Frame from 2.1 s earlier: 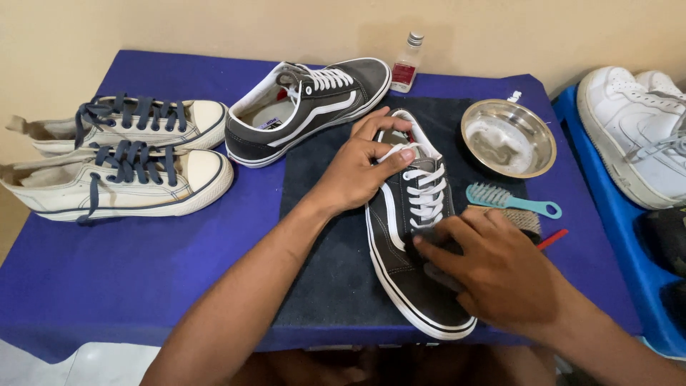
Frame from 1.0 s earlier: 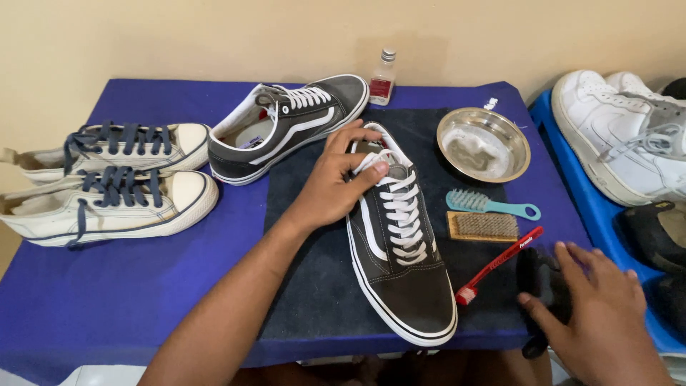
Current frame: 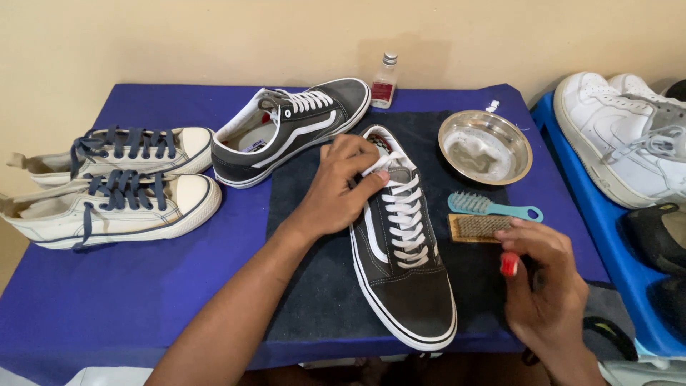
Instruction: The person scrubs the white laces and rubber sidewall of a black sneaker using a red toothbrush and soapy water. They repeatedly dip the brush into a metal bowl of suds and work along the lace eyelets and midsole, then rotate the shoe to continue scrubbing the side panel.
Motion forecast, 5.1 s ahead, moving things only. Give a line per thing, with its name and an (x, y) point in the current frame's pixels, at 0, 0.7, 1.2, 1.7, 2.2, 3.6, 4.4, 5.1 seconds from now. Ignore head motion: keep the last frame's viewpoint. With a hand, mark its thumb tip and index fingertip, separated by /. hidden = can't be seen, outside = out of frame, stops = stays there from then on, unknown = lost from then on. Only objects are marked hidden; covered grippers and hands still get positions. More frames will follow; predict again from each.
black sneaker with white stripe: (401, 240) (403, 240) (404, 239) (395, 233) (395, 232) (397, 236) (397, 239) (376, 217)
red toothbrush: (510, 263) (430, 150) (503, 239) (468, 182) (407, 141) (434, 146) (478, 139) (518, 113)
left hand: (387, 174)/(385, 175) (392, 177)/(379, 191) (401, 185)/(385, 189) (383, 170)/(373, 184) (370, 149)/(372, 132) (374, 173)/(381, 153) (395, 175)/(398, 178) (381, 164)/(390, 169)
right hand: (513, 251)/(512, 249) (423, 158)/(433, 139) (493, 286)/(518, 293) (466, 211)/(487, 218) (409, 160)/(410, 155) (409, 170)/(407, 165) (449, 132)/(440, 136) (476, 134)/(454, 156)

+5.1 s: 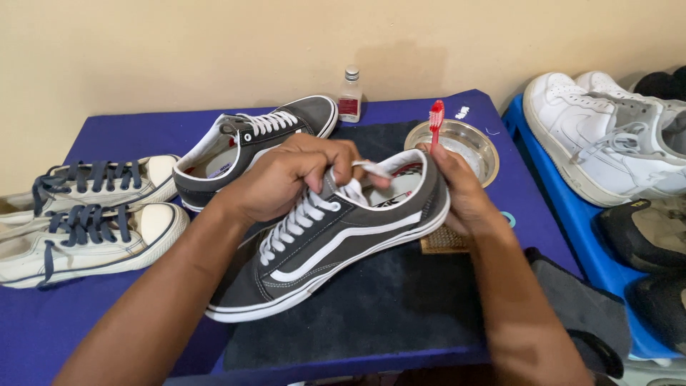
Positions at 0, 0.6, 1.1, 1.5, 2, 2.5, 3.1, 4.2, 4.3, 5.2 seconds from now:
black sneaker with white stripe: (332, 238) (426, 230) (397, 208) (367, 198) (356, 207) (356, 210) (356, 208) (342, 204) stops
red toothbrush: (435, 134) (420, 129) (410, 126) (420, 153) (431, 159) (463, 180) (465, 183) (456, 188) (458, 188) (474, 179)
left hand: (326, 187)/(336, 191) (399, 138)/(404, 170) (307, 168)/(289, 165) (324, 176)/(374, 177) (314, 193)/(371, 192) (315, 182)/(383, 196) (312, 182)/(373, 178) (299, 181)/(374, 184) (301, 183)/(373, 182) (296, 176)/(349, 165)
right hand: (430, 147)/(414, 170) (448, 136)/(411, 171) (414, 157)/(402, 164) (398, 160)/(409, 171) (421, 182)/(421, 163) (468, 190)/(471, 180) (472, 200)/(472, 185) (465, 210)/(468, 191) (468, 209)/(470, 190) (481, 198)/(486, 181)

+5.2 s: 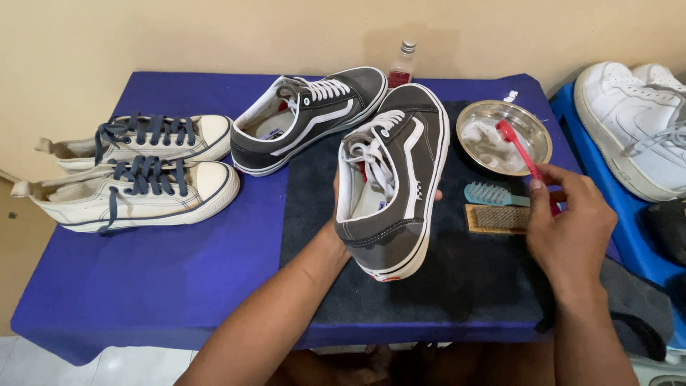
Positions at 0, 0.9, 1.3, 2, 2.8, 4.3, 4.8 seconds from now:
black sneaker with white stripe: (392, 180) (401, 188) (401, 193) (402, 188) (409, 189) (422, 196) (422, 195)
red toothbrush: (528, 163) (508, 179) (504, 183) (507, 179) (485, 256) (476, 262) (477, 245)
left hand: (352, 145)/(407, 137) (324, 165)/(366, 164) (333, 167)/(375, 169) (361, 142)/(418, 147) (380, 163)/(408, 171) (380, 208)/(403, 184) (392, 199)/(435, 190)
right hand: (534, 182)/(541, 165) (519, 198)/(518, 180) (510, 201)/(510, 185) (515, 199)/(515, 181) (497, 238)/(499, 257) (498, 258)/(482, 264) (443, 252)/(475, 246)

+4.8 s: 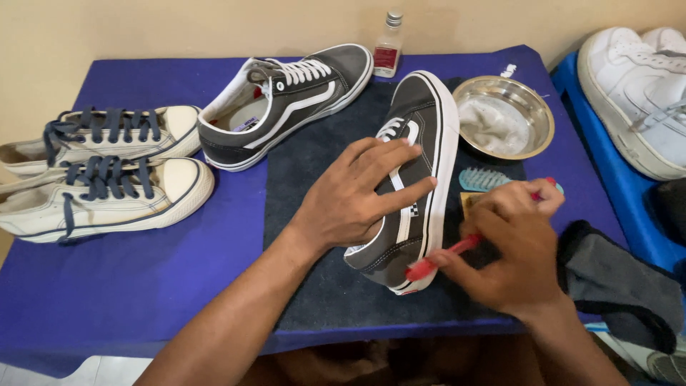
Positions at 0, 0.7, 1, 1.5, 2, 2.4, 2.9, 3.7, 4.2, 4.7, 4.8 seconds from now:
red toothbrush: (474, 238) (479, 238) (461, 244) (470, 240) (486, 240) (481, 247) (490, 234) (470, 253) (470, 238) (472, 228) (472, 227)
left hand: (380, 190)/(427, 179) (392, 193)/(431, 183) (391, 191)/(429, 182) (389, 189)/(433, 180) (388, 189)/(433, 181) (386, 189)/(432, 182) (390, 193)/(433, 180) (387, 191)/(432, 181) (384, 197)/(431, 180) (393, 197)/(433, 180) (390, 198)/(434, 180)
right hand: (437, 247)/(472, 238) (416, 259)/(467, 243) (410, 250)/(456, 252) (421, 238)/(464, 242) (435, 235)/(481, 240) (425, 252)/(469, 250) (435, 229)/(485, 249) (416, 261)/(462, 261) (421, 259)/(464, 247) (417, 252)/(459, 230) (413, 252)/(463, 226)

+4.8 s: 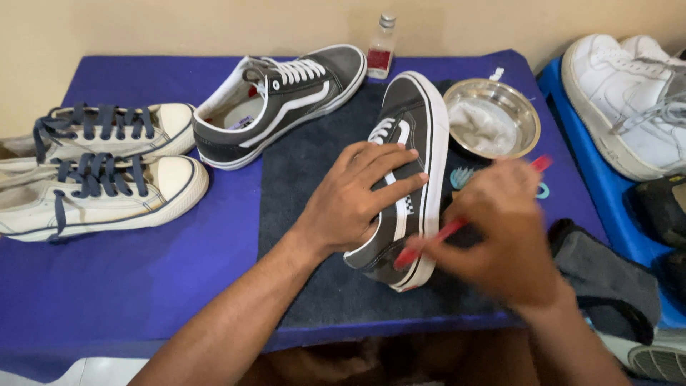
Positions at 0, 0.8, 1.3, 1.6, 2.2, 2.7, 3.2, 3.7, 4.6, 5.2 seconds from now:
red toothbrush: (461, 223) (483, 229) (474, 237) (473, 229) (455, 239) (481, 228) (474, 230) (471, 236) (466, 239) (484, 221)
right hand: (405, 248)/(453, 223) (431, 229)/(465, 231) (420, 243)/(453, 244) (410, 243)/(450, 245) (390, 255)/(429, 255) (423, 230)/(459, 235) (410, 256)/(455, 244) (412, 254)/(450, 253) (411, 250)/(451, 246) (419, 249)/(464, 236)

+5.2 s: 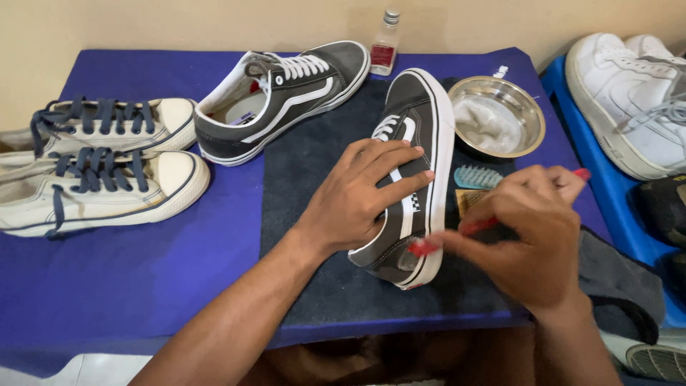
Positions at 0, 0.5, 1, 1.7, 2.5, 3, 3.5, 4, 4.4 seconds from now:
red toothbrush: (490, 220) (475, 225) (468, 225) (489, 224) (471, 240) (480, 229) (499, 226) (494, 229) (481, 234)
right hand: (424, 247)/(470, 235) (410, 265)/(458, 240) (400, 258)/(446, 240) (422, 236)/(467, 236) (415, 263)/(455, 255) (421, 238)/(459, 234) (441, 212)/(472, 224) (438, 215)/(473, 229) (426, 244)/(462, 244)

